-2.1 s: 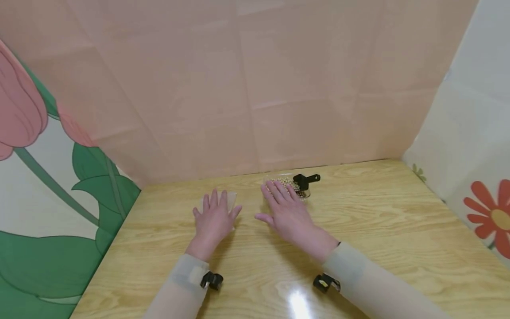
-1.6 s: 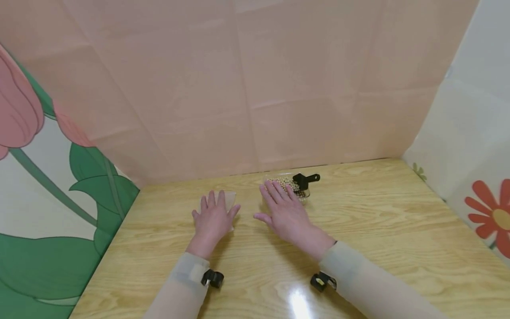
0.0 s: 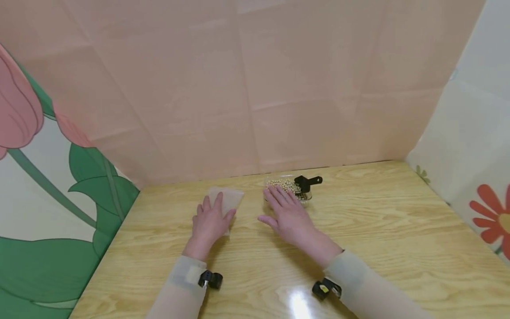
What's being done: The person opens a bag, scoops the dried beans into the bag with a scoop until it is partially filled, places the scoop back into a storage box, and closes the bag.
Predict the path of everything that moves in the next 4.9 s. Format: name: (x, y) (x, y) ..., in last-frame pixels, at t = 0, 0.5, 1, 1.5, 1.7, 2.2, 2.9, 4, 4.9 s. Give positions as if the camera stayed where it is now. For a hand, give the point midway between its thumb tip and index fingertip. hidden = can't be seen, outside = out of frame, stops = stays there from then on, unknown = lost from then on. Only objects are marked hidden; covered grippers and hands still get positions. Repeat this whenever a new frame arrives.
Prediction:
clear plastic zip bag: (225, 206) (231, 208) (235, 208) (239, 207) (242, 208) (244, 209) (246, 209) (247, 215) (249, 215)
left hand: (236, 202) (239, 201) (241, 200) (246, 203) (248, 205) (250, 208) (252, 211) (263, 200) (262, 203)
right hand: (272, 203) (274, 198) (274, 196) (276, 196) (276, 197) (277, 212) (275, 214) (273, 217) (271, 213)

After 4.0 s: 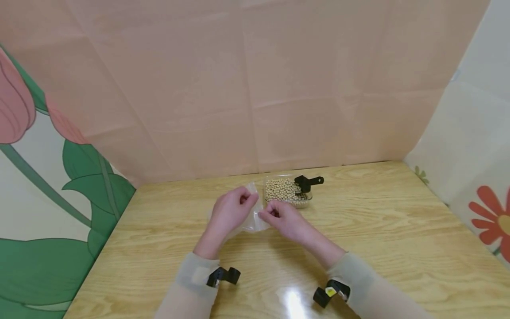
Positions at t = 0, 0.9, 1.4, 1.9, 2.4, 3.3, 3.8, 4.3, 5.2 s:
clear plastic zip bag: (249, 215) (251, 215) (253, 217) (252, 217) (251, 217) (252, 214) (254, 212) (251, 205) (249, 201)
left hand: (264, 200) (263, 203) (266, 204) (266, 200) (263, 205) (267, 205) (265, 204) (258, 201) (246, 197)
right hand: (274, 217) (272, 213) (271, 207) (268, 204) (268, 204) (271, 204) (271, 203) (273, 202) (280, 203)

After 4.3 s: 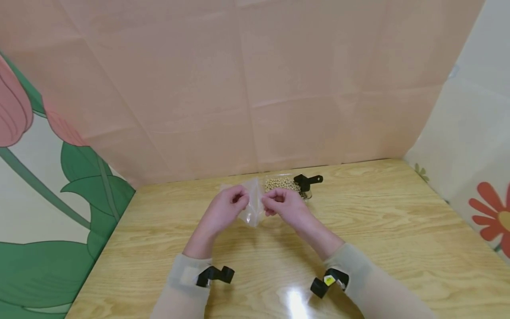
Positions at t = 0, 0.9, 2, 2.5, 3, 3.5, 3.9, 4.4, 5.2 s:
clear plastic zip bag: (250, 205) (248, 201) (244, 203) (240, 204) stops
left hand: (257, 201) (245, 197) stops
right hand: (271, 201) (279, 202) (275, 199) (278, 201) (300, 203) (319, 200) (326, 183) (319, 178) (321, 176)

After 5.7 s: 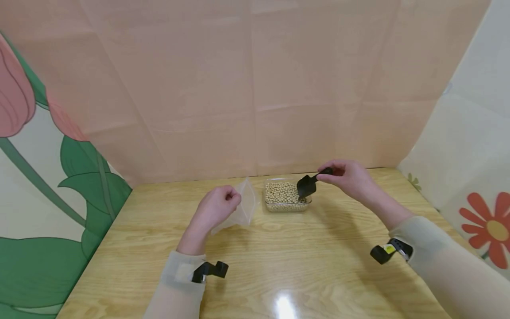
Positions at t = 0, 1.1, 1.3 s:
right hand: (327, 176) (320, 184) (320, 184)

